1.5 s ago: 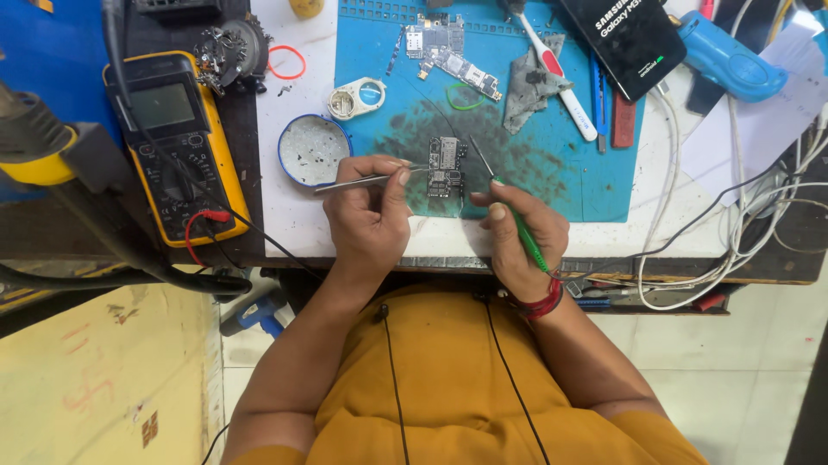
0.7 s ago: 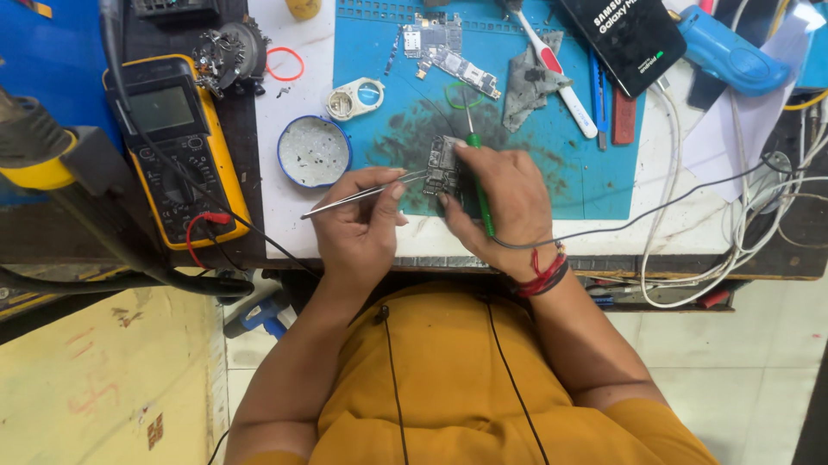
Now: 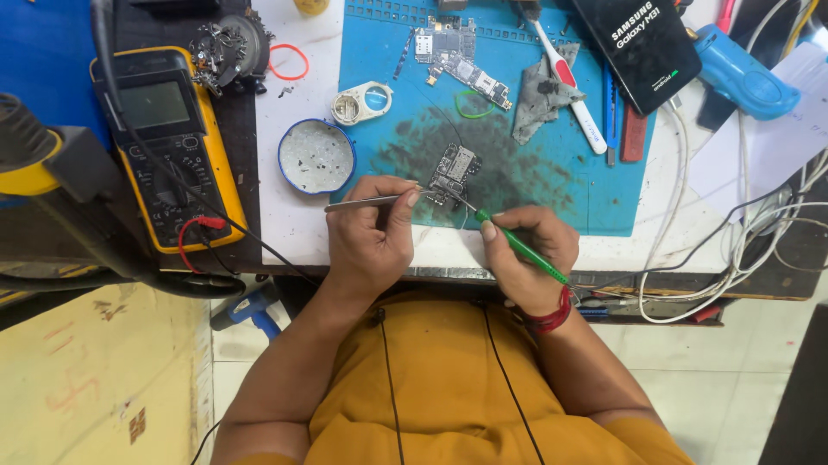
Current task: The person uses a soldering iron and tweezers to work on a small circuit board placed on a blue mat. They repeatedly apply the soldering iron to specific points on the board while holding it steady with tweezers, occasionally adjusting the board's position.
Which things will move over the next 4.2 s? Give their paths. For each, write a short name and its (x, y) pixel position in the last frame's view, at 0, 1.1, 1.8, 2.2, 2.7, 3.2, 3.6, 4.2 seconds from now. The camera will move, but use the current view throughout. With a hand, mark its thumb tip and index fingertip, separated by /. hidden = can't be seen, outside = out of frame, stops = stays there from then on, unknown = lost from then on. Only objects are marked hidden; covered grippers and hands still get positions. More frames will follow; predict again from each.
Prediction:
small dark circuit board: (452, 174) (452, 174) (452, 174) (452, 174) (452, 174) (439, 194) (446, 187) (449, 184)
green soldering iron: (510, 239) (507, 237) (509, 237) (509, 240) (522, 228) (472, 194) (486, 192) (520, 226)
right hand: (488, 223)/(499, 219) (486, 222)/(496, 222) (489, 220)/(498, 220) (488, 222)/(497, 223) (498, 216)/(498, 203) (462, 209)/(447, 167) (448, 209)/(463, 169) (502, 215)/(504, 198)

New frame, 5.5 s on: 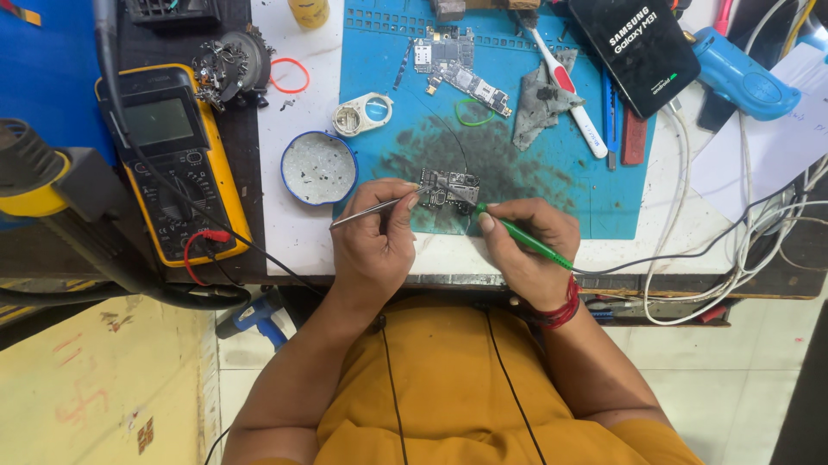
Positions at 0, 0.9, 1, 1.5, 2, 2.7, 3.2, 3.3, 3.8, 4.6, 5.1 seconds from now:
small dark circuit board: (449, 189) (449, 189) (449, 189) (449, 189) (449, 189) (449, 189) (449, 189) (451, 194) (449, 210) (453, 195) (453, 195)
green soldering iron: (510, 229) (509, 228) (507, 223) (506, 222) (507, 225) (507, 224) (510, 220) (510, 212) (481, 209) (512, 256) (508, 254)
left hand: (412, 195)/(406, 190) (411, 193)/(405, 188) (411, 193)/(405, 188) (411, 194)/(405, 189) (410, 194)/(405, 189) (411, 195)/(406, 190) (413, 201)/(410, 196) (415, 202)/(410, 196) (427, 213)/(423, 208) (410, 199)/(405, 198) (410, 199)/(403, 200)
right hand: (488, 217)/(494, 210) (486, 216)/(492, 211) (487, 214)/(493, 208) (487, 215)/(492, 208) (488, 215)/(492, 207) (489, 216)/(494, 209) (472, 224)/(493, 194) (466, 226)/(492, 187) (481, 218)/(456, 183) (487, 237)/(495, 235) (484, 237)/(489, 234)

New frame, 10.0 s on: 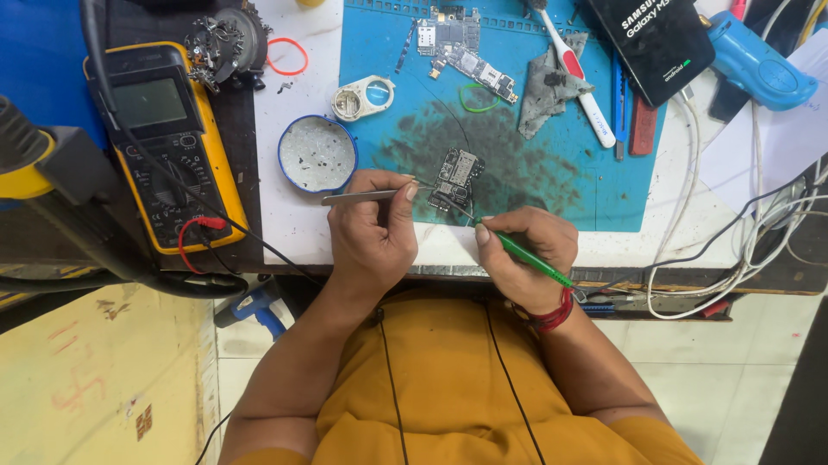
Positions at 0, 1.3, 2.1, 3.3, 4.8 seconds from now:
green soldering iron: (511, 244) (509, 245) (510, 241) (517, 228) (499, 254)
right hand: (483, 228)/(487, 224) (482, 229)/(486, 224) (484, 225)/(492, 222) (485, 208)/(488, 192) (477, 234)/(490, 231)

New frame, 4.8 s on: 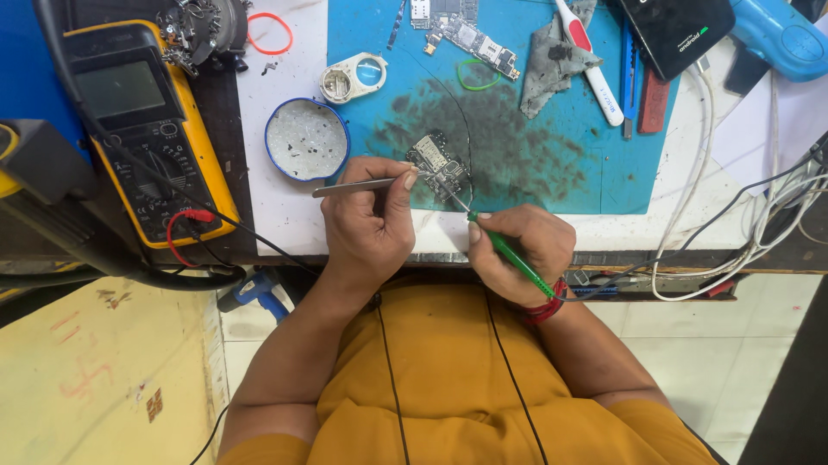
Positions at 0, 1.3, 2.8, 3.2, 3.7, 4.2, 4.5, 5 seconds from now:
green soldering iron: (499, 244) (498, 241) (485, 170) (518, 225) (510, 236) stops
right hand: (476, 223)/(489, 220) (475, 221)/(487, 219) (473, 184)/(460, 139) (501, 213)/(508, 198) (488, 216)/(503, 216) stops

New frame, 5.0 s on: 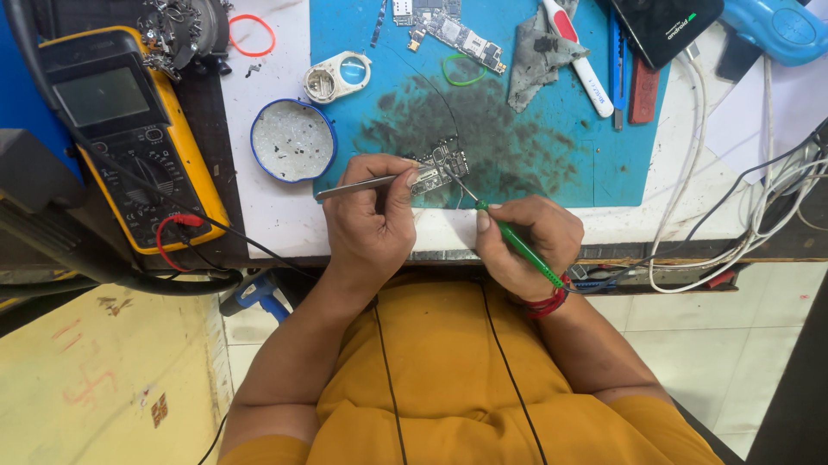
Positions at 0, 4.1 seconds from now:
metal tweezers: (374, 182) (367, 224)
left hand: (412, 170)/(405, 169) (385, 213)/(381, 209)

